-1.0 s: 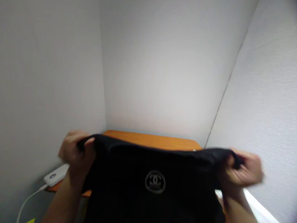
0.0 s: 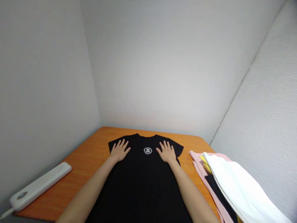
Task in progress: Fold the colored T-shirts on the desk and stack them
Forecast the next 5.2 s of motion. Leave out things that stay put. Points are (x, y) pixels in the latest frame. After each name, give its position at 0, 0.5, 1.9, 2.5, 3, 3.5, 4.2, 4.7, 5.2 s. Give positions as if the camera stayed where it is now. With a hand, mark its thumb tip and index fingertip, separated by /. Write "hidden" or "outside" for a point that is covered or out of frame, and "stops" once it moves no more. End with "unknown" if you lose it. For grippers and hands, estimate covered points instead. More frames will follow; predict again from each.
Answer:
black T-shirt with white logo: (142, 181) (141, 180) (143, 187) (121, 185) (123, 180) (127, 184) (127, 174) (128, 190) (130, 188)
left hand: (130, 148)/(128, 142) (129, 145)/(129, 140) (189, 222)/(186, 212) (87, 217)/(89, 214) (89, 214)/(87, 216) (101, 190)/(97, 199) unknown
right hand: (157, 148)/(161, 143) (158, 146)/(161, 141) (171, 132)/(172, 134) (115, 131)/(117, 131) (116, 148)/(121, 142) (123, 148)/(126, 142) (119, 154)/(128, 144) (111, 166)/(119, 153) (115, 165)/(116, 167)

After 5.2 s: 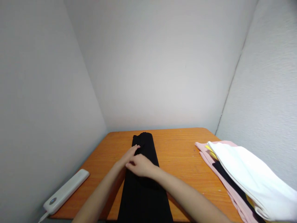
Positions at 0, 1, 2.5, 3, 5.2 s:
black T-shirt with white logo: (144, 183) (145, 187) (147, 203) (147, 183) (258, 177)
left hand: (138, 154)/(141, 148) (135, 159)/(141, 150) (114, 216)/(120, 205) (141, 170)/(139, 158) (239, 152)/(226, 144)
right hand: (127, 164)/(128, 166) (136, 147)/(136, 141) (182, 207)/(182, 209) (150, 166)/(154, 155) (283, 183)/(292, 185)

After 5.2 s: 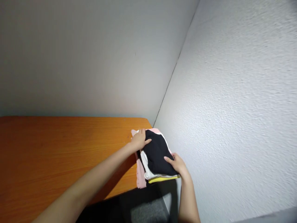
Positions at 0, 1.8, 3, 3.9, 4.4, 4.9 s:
black T-shirt with white logo: (158, 154) outside outside stops
pink T-shirt: (141, 175) (53, 71) (28, 160) (100, 179) outside outside
stack of folded white, yellow and black shirts: (149, 170) outside outside stops
left hand: (151, 137)/(146, 132) outside outside outside/(23, 222) (59, 189)/(68, 186) outside
right hand: (167, 155)/(171, 156) outside/(21, 81) (59, 153)/(67, 155) (64, 181)/(60, 182) (65, 194)/(73, 193) outside

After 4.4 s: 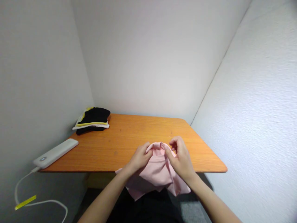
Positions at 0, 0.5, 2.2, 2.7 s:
pink T-shirt: (157, 172) (167, 189) (160, 151) (153, 149)
left hand: (153, 150)/(156, 151) (166, 169)/(169, 164) (127, 108)/(129, 99) (134, 137)/(132, 132)
right hand: (167, 149)/(169, 151) (182, 195)/(176, 188) (190, 112)/(192, 102) (172, 141)/(175, 136)

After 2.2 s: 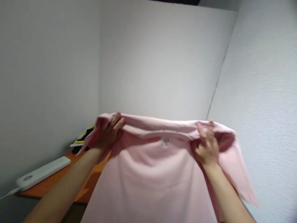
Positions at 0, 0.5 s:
left hand: (125, 125)/(128, 117) (130, 159)/(130, 153)
right hand: (187, 132)/(188, 122) (174, 168)/(177, 162)

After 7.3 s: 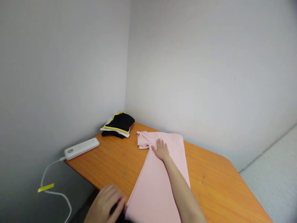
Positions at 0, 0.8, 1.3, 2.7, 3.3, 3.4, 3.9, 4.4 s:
pink T-shirt: (160, 180) (159, 170) (162, 170) (161, 191) (162, 193) (163, 193) outside outside
right hand: (152, 146)/(158, 140) (153, 144)/(159, 139) (170, 139)/(166, 139) (172, 158)/(173, 150) outside outside outside outside

